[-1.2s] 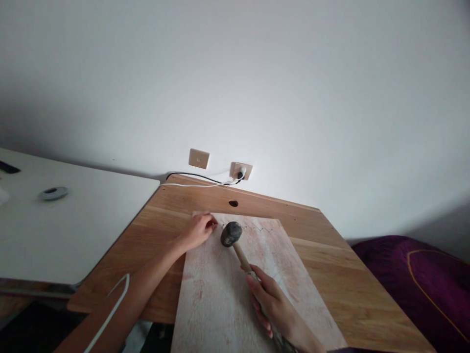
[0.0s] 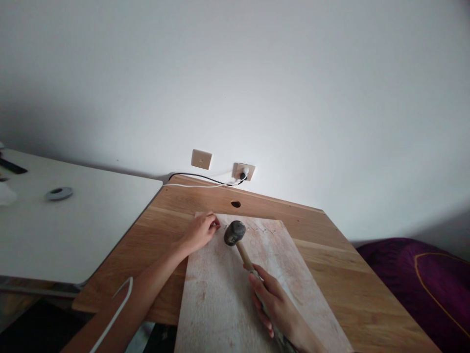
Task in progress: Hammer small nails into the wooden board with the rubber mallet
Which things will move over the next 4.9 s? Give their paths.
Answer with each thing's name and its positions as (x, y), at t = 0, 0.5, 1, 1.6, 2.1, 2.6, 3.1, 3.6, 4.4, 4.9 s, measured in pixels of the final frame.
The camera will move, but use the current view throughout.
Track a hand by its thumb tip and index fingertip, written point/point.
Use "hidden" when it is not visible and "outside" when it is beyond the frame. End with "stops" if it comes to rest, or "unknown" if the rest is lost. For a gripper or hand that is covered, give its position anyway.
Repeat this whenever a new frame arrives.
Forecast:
rubber mallet with wooden handle: (247, 261) (240, 244) (267, 265) (300, 289) (326, 288) (393, 297) stops
pale wooden board: (244, 278) (244, 278) (244, 278) (244, 278) (244, 278) (250, 277) (328, 285) (349, 284) stops
left hand: (215, 225)/(218, 228) (219, 232)/(219, 220) (218, 225)/(218, 230) (219, 224)/(221, 218) (206, 257)/(207, 242) (208, 300)/(216, 280) (300, 315)/(299, 288) (283, 259)/(277, 262) (249, 223)/(250, 220) (254, 238)/(253, 223)
right hand: (248, 273)/(242, 269) (236, 252)/(231, 254) (269, 278)/(258, 272) (279, 306)/(277, 281) (276, 325)/(263, 300) (313, 331)/(309, 297) (382, 323)/(376, 309) (413, 321)/(401, 325) (266, 300)/(260, 284) (267, 272)/(260, 270)

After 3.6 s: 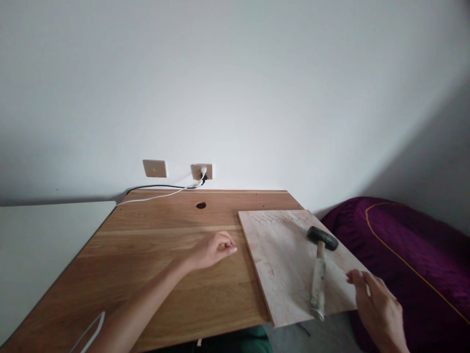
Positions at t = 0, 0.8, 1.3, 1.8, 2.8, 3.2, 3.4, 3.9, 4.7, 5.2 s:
pale wooden board: (301, 257) (301, 257) (301, 257) (301, 257) (301, 257) (301, 257) (297, 257) (293, 258) (203, 284) (203, 289)
left hand: (237, 251)/(234, 255) (205, 225)/(208, 221) (211, 238)/(210, 223) (222, 241)/(222, 231) (227, 238)/(229, 240) (246, 221)/(246, 215) (252, 221)/(248, 215) (252, 218)/(245, 212) (163, 214)/(160, 216) (172, 230)/(172, 231)
right hand: (348, 272)/(343, 278) (222, 297)/(214, 283) (221, 269)/(217, 269) (221, 244)/(218, 242) (328, 258)/(327, 265) (387, 286)/(381, 278) (376, 281)/(378, 281) (374, 277)/(376, 278) (297, 307)/(294, 299) (238, 225)/(240, 226)

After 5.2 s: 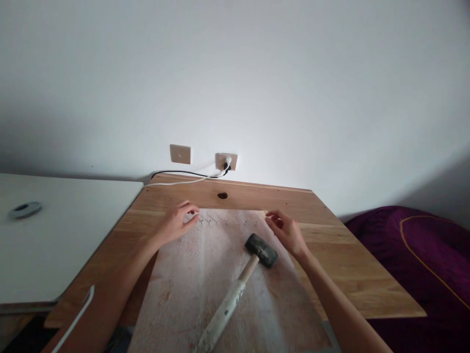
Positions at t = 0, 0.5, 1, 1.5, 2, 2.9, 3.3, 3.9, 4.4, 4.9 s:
small metal nail: (256, 223) (256, 223) (257, 223) (256, 224) (257, 224) (258, 219) (220, 261) stops
left hand: (199, 215)/(199, 216) (194, 220)/(194, 219) (194, 223)/(194, 222) (193, 223)/(193, 223) (193, 222)/(193, 223) (194, 222)/(192, 223) (193, 222)/(191, 223) (195, 224)/(193, 222) (196, 219)/(192, 222) (220, 253)/(208, 254)
right hand: (266, 218)/(266, 219) (258, 222)/(257, 221) (257, 222)/(257, 222) (257, 222)/(257, 223) (258, 221)/(256, 223) (260, 217)/(259, 218) (232, 237)/(230, 239) (244, 223)/(247, 226) (247, 219)/(246, 225) (245, 219)/(244, 225)

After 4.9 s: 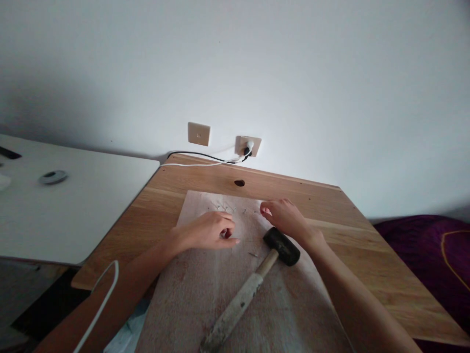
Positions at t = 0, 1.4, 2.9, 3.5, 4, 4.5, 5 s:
left hand: (237, 242)/(225, 241) (222, 206)/(219, 209) (231, 205)/(226, 208) (232, 208)/(235, 206) (235, 209)/(233, 211) (245, 225)/(230, 228) (209, 246)/(221, 251)
right hand: (265, 210)/(262, 216) (253, 209)/(259, 217) (257, 199)/(262, 206) (248, 208)/(246, 213) (250, 228)/(245, 223) (291, 246)/(287, 242) (268, 292)/(261, 263)

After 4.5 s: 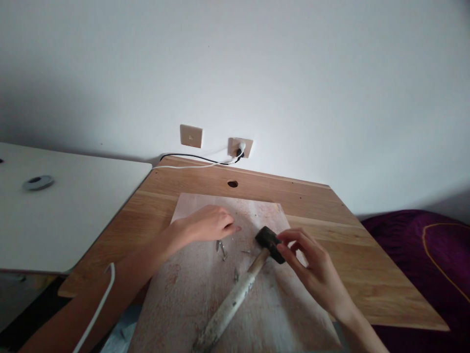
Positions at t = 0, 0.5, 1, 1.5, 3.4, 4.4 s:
pale wooden board: (232, 265) (232, 265) (232, 265) (217, 261) (183, 242) (237, 282)
left hand: (237, 226)/(222, 229) (201, 247)/(212, 252) (227, 335)/(238, 281) (212, 348)/(232, 290) (102, 265)/(104, 244) unknown
right hand: (280, 245)/(276, 241) (258, 291)/(253, 263) (253, 279)/(253, 293) (237, 271)/(238, 284) (244, 262)/(241, 245) (315, 302)/(309, 285)

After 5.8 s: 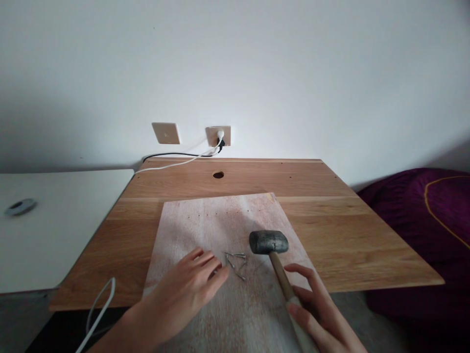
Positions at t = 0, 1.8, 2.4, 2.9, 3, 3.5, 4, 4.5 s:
rubber mallet with wooden handle: (283, 282) hidden (308, 252) (385, 248) (410, 246) (299, 247) stops
left hand: (217, 275)/(223, 279) (261, 205)/(266, 205) (258, 206)/(262, 205) stops

